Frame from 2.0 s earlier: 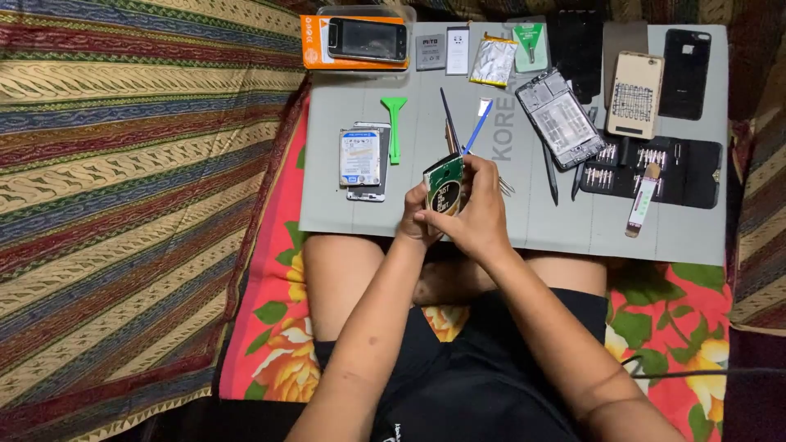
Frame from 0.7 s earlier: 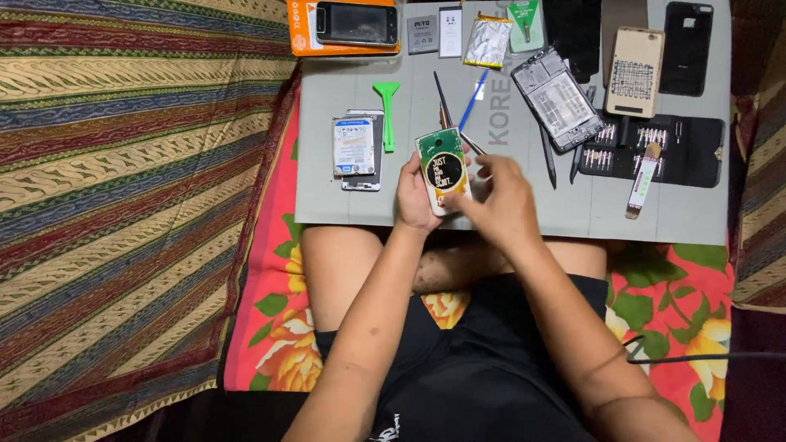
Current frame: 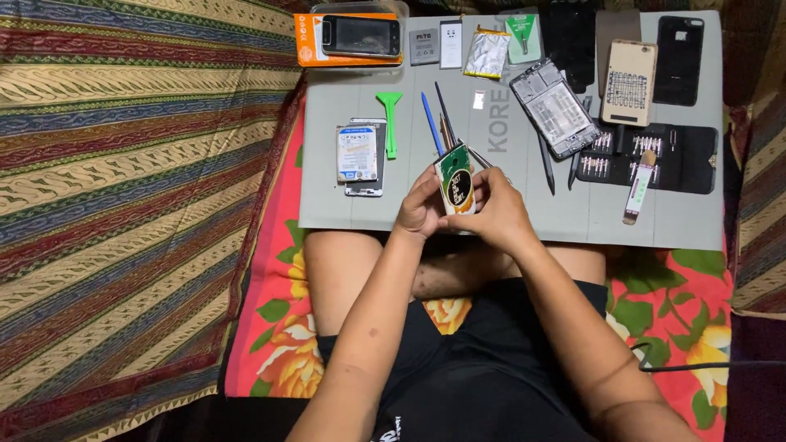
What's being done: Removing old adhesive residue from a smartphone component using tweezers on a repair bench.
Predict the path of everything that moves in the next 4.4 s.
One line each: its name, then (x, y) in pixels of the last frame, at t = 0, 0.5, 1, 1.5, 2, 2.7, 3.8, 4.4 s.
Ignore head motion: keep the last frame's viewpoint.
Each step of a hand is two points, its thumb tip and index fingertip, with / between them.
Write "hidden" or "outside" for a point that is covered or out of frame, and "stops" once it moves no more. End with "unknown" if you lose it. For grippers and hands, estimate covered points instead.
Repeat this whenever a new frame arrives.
smartphone with green and white printed back: (456, 183) (463, 186) (453, 180) (448, 180) (448, 178) (453, 182) (482, 177) (484, 173)
left hand: (436, 177)/(454, 155) (440, 178)/(454, 150) (427, 168)/(446, 150) (427, 166)/(455, 144) (423, 164)/(455, 135) (445, 147)/(459, 138) (513, 170)/(494, 155) (488, 178)/(484, 191)
right hand: (443, 223)/(473, 188) (448, 223)/(474, 190) (439, 214)/(476, 164) (433, 207)/(470, 158) (430, 205)/(474, 160) (464, 200)/(470, 172) (514, 182)/(493, 198) (516, 164)/(495, 187)

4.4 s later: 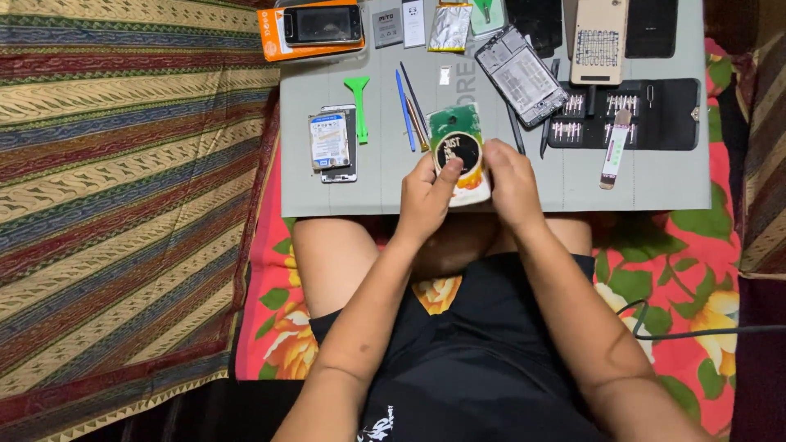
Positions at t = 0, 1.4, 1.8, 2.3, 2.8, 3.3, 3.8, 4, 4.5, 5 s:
smartphone with green and white printed back: (459, 155) (473, 168) (475, 170) (466, 171) stops
right hand: (491, 142)/(474, 168) (482, 128)/(475, 144) (480, 133)/(471, 149) (469, 135)/(461, 152) stops

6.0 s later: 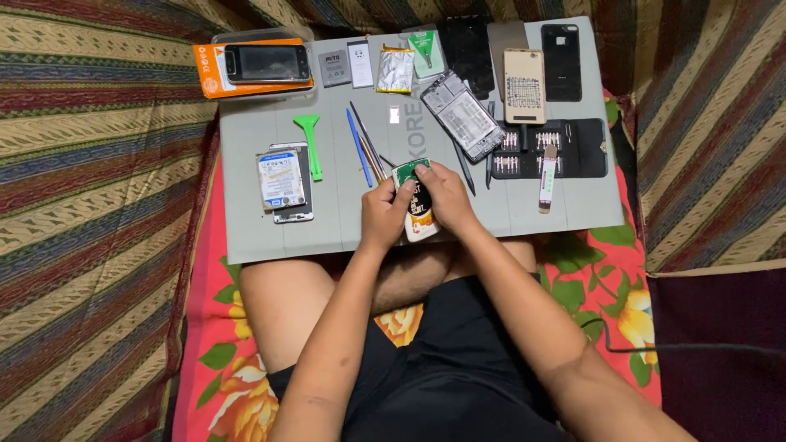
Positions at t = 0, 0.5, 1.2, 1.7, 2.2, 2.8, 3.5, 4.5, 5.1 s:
smartphone with green and white printed back: (416, 199) (415, 193) (421, 200) (405, 186) (412, 189) (389, 195) (408, 190) stops
left hand: (412, 181)/(409, 202) (401, 173)/(408, 195) (422, 191)/(416, 202) (403, 178)/(405, 193) (406, 182)/(406, 193) (385, 190)/(389, 200) (406, 183)/(402, 191) (405, 181)/(408, 197) (407, 182)/(409, 195)
right hand: (416, 166)/(408, 177) (421, 167)/(417, 181) (427, 162)/(423, 182) (418, 177)/(422, 187) (424, 177)/(428, 186) (396, 186)/(401, 194) (416, 180)/(418, 187) (415, 173)/(421, 192) (418, 171)/(409, 182)

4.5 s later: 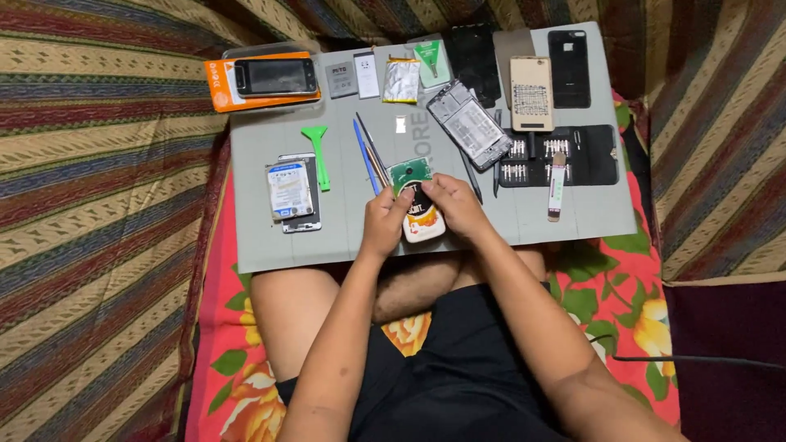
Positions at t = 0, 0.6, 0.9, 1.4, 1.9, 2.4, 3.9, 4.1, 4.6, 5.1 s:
right hand: (422, 182)/(427, 200) (424, 179)/(416, 190) (426, 180)/(426, 195) (428, 182)/(433, 195) (425, 185)/(428, 201) (415, 196)/(416, 202) (433, 186)/(427, 189) stops

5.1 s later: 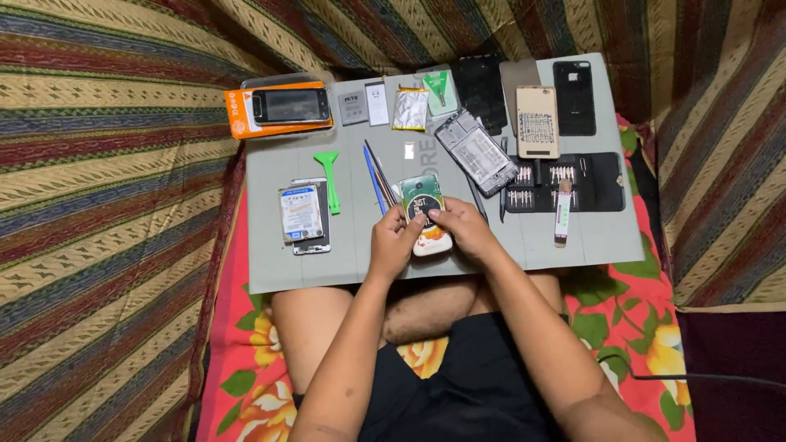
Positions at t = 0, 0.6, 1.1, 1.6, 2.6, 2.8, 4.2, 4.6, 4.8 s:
smartphone with green and white printed back: (425, 214) (424, 214) (423, 216) (423, 211) (392, 207) (386, 209) (414, 221) (405, 213) (408, 218)
left hand: (423, 214)/(419, 221) (422, 216)/(418, 221) (422, 216)/(418, 222) (418, 213)/(417, 216) (383, 205)/(402, 186) (379, 201)/(401, 188) (418, 228)/(423, 201) (403, 214)/(400, 190) (404, 217)/(401, 192)
right hand: (433, 211)/(426, 211) (432, 211)/(427, 211) (433, 211)/(426, 212) (433, 213)/(427, 208) (393, 211)/(409, 176) (378, 209)/(400, 163) (403, 172)/(413, 189) (417, 188)/(429, 187) (422, 198)/(426, 202)

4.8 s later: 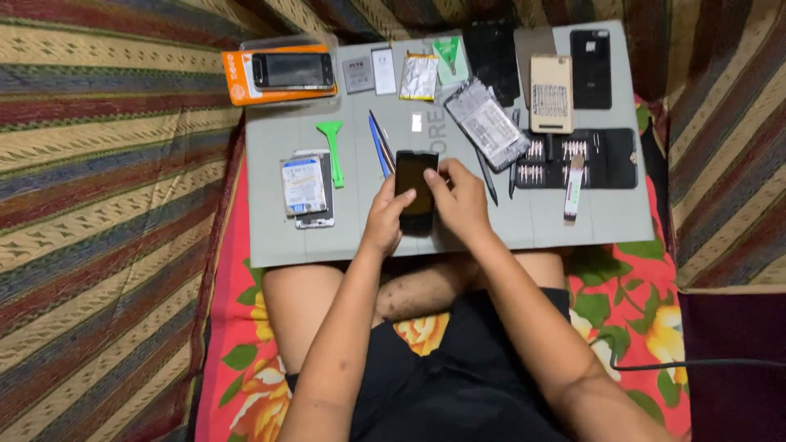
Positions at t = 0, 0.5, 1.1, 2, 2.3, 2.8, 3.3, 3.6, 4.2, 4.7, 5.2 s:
smartphone with green and white printed back: (416, 193) (429, 204) (433, 205) (433, 197) (435, 206) (435, 217) (438, 218) (431, 208) (467, 145) (521, 51) (501, 62)
left hand: (412, 192)/(410, 167) (411, 184)/(416, 214) (425, 193)/(423, 220) (425, 193)/(424, 211) (425, 192)/(423, 218) (424, 189)/(422, 221) (419, 188)/(417, 212) (402, 182)/(408, 207) (391, 187)/(404, 215) (378, 187)/(395, 211) (376, 186)/(394, 212)
right hand: (433, 172)/(435, 177) (437, 177)/(436, 185) (444, 176)/(439, 188) (441, 192)/(444, 200) (442, 191)/(445, 207) (440, 192)/(441, 207) (440, 189)/(442, 205) (433, 204)/(441, 214) (474, 143)/(486, 167) (528, 49)/(542, 65) (505, 61)/(532, 67)

